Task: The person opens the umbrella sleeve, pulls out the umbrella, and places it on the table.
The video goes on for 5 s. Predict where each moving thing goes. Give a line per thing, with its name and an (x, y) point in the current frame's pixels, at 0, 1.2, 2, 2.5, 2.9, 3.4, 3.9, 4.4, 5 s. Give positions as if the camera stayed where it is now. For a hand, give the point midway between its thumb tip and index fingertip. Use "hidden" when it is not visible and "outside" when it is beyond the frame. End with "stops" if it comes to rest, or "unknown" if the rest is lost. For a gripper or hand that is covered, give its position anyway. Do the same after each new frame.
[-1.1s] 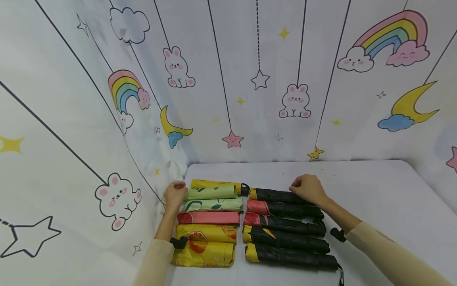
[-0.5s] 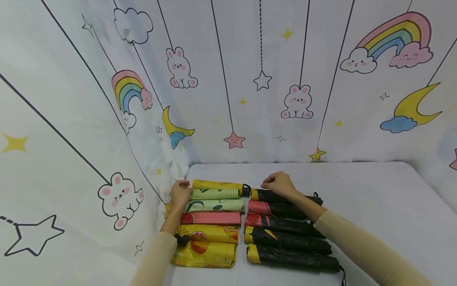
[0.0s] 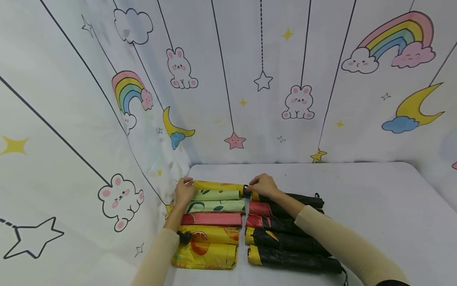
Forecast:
black folded umbrella with yellow tip: (246, 191) (246, 191) (243, 184) (241, 183) (242, 182) (242, 182) (243, 182) (244, 181) (246, 180)
right hand: (250, 188) (248, 192) (246, 185) (243, 183) (245, 180) (247, 179) (250, 179) (255, 177) (259, 176)

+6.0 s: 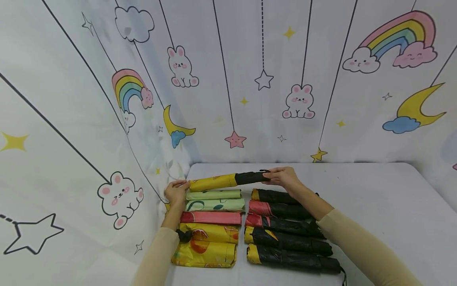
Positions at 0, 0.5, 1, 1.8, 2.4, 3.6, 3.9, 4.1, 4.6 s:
black folded umbrella with yellow tip: (250, 178) (253, 178) (255, 178) (256, 177) (259, 177) (266, 177) (268, 177) (271, 177) (276, 178)
right hand: (267, 174) (271, 174) (276, 173) (279, 172) (285, 174) (297, 175) (300, 175) (303, 176) (310, 176)

